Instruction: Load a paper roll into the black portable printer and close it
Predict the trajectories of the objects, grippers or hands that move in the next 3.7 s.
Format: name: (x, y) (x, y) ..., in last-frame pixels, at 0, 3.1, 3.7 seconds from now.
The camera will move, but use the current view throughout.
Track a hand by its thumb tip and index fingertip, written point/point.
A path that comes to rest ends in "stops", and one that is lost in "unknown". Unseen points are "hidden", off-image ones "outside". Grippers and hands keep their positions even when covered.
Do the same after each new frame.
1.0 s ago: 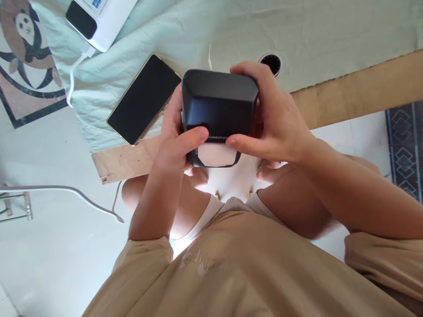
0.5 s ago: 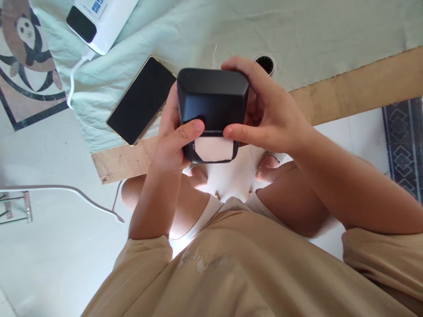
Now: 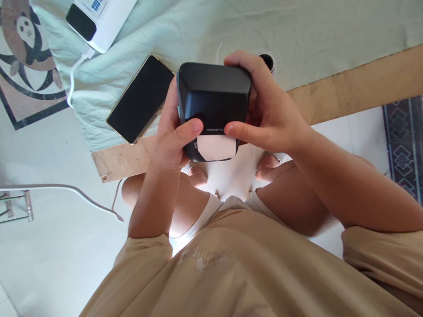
black portable printer: (214, 111) (206, 104) (208, 106)
white paper roll with narrow core: (216, 147) (274, 63) (338, 17)
left hand: (195, 126)/(198, 74) (173, 86)/(198, 87) (177, 87)/(200, 82)

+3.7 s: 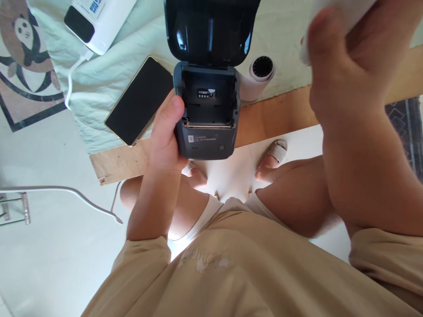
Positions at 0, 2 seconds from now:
white paper roll with narrow core: (337, 19) (274, 13)
white paper roll with wide black core: (257, 77) (294, 66)
right hand: (314, 22)/outside (266, 85)/(283, 72)

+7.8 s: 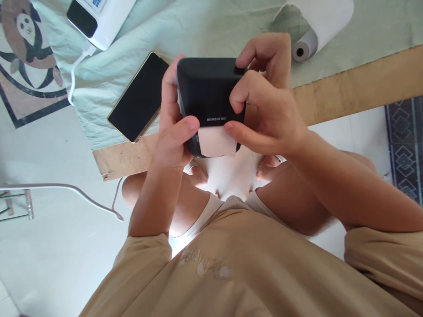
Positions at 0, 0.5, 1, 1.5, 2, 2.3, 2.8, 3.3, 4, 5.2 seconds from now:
black portable printer: (211, 106) (212, 107) (214, 102) (213, 102) (225, 93) (224, 94) (212, 97) stops
white paper roll with wide black core: (217, 141) (215, 145) (220, 138) (215, 135) (225, 113) (226, 110) (237, 97) (307, 52) (272, 71) (272, 71)
left hand: (195, 110)/(193, 64) (201, 103)/(204, 86) (173, 80)/(199, 53) (176, 82)/(199, 85) (200, 89)/(217, 74) (198, 89)/(223, 66) (189, 80)/(211, 79) (173, 83)/(200, 79) (175, 83)/(197, 71) (181, 84)/(201, 73)
right hand: (232, 122)/(236, 111) (220, 127)/(218, 62) (227, 121)/(223, 52) (224, 127)/(217, 53) (297, 13)/(308, 22) (238, 104)/(226, 88) (258, 107)/(241, 61) (270, 77)/(284, 67) (335, 46)/(337, 10) unknown

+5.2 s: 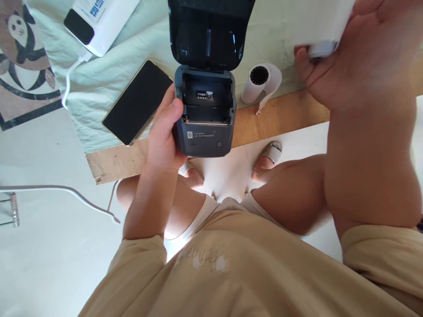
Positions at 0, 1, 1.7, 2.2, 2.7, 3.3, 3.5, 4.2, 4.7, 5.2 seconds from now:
black portable printer: (205, 106) (206, 106) (207, 105) (204, 114) (197, 98) (209, 103) (209, 101) (207, 111) (206, 114) (208, 111)
white paper roll with narrow core: hidden (322, 26) (263, 59) (210, 88) (201, 116) (213, 126) (213, 126) (209, 151) (205, 152) (210, 146)
left hand: (174, 93)/(193, 83) (175, 93)/(193, 83) (181, 94)/(195, 82) (179, 94)/(198, 89) (186, 114)/(200, 99) (205, 131)/(198, 79) (206, 134)/(197, 94) (198, 126)/(191, 81) (198, 115)/(198, 88) (169, 89)/(193, 84)

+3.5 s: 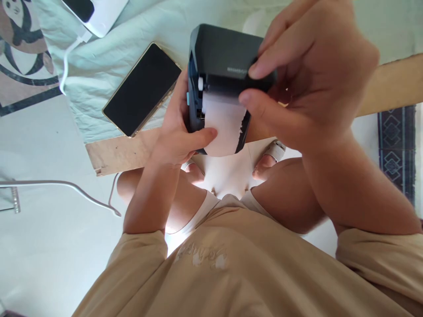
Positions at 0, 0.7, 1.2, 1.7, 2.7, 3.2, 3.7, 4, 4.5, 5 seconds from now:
black portable printer: (222, 90) (220, 101) (218, 105) (220, 101) (227, 92) (232, 91) (218, 98) stops
white paper roll with narrow core: (223, 119) (219, 145) (215, 146) (218, 140) (225, 108) (231, 108) (386, 3) (363, 16) (353, 22) (353, 22)
white paper roll with wide black core: (273, 73) (273, 73) (273, 73) (273, 73) (273, 73) (273, 73) (273, 73) (273, 73) (273, 73) (285, 60)
left hand: (215, 127)/(207, 82) (211, 117)/(204, 65) (211, 104)/(210, 74) (178, 74)/(205, 69) (193, 90)/(221, 77) (203, 94)/(222, 92) (182, 81)/(207, 76) (182, 82)/(205, 76) (180, 77)/(208, 70) (182, 77)/(207, 73)
right hand: (255, 91)/(251, 83) (228, 126)/(226, 57) (225, 129)/(223, 60) (230, 122)/(226, 64) (259, 76)/(246, 58) (241, 118)/(232, 96) outside (328, 38)/(340, 26) (379, 26)/outside (278, 86)/(279, 48)

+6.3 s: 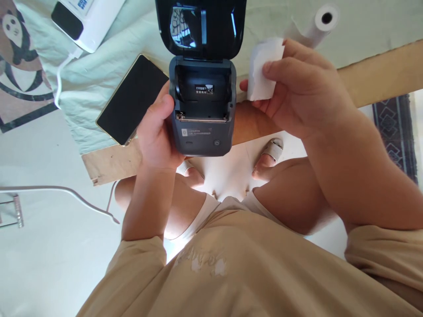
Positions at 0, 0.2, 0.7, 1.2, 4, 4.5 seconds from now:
black portable printer: (203, 102) (205, 102) (204, 110) (199, 95) (221, 95) (213, 98)
white paper roll with wide black core: (264, 69) (268, 55) (214, 79) (204, 113) (224, 141) (217, 138)
left hand: (166, 88)/(189, 82) (170, 88)/(190, 82) (178, 92)/(193, 80) (166, 97)/(191, 84) (184, 88)/(199, 75) (161, 75)/(198, 90)
right hand: (263, 70)/(259, 57) (276, 56)/(261, 41) (223, 91)/(216, 58) (216, 120)/(212, 126) (233, 121)/(232, 41) (220, 125)/(221, 38)

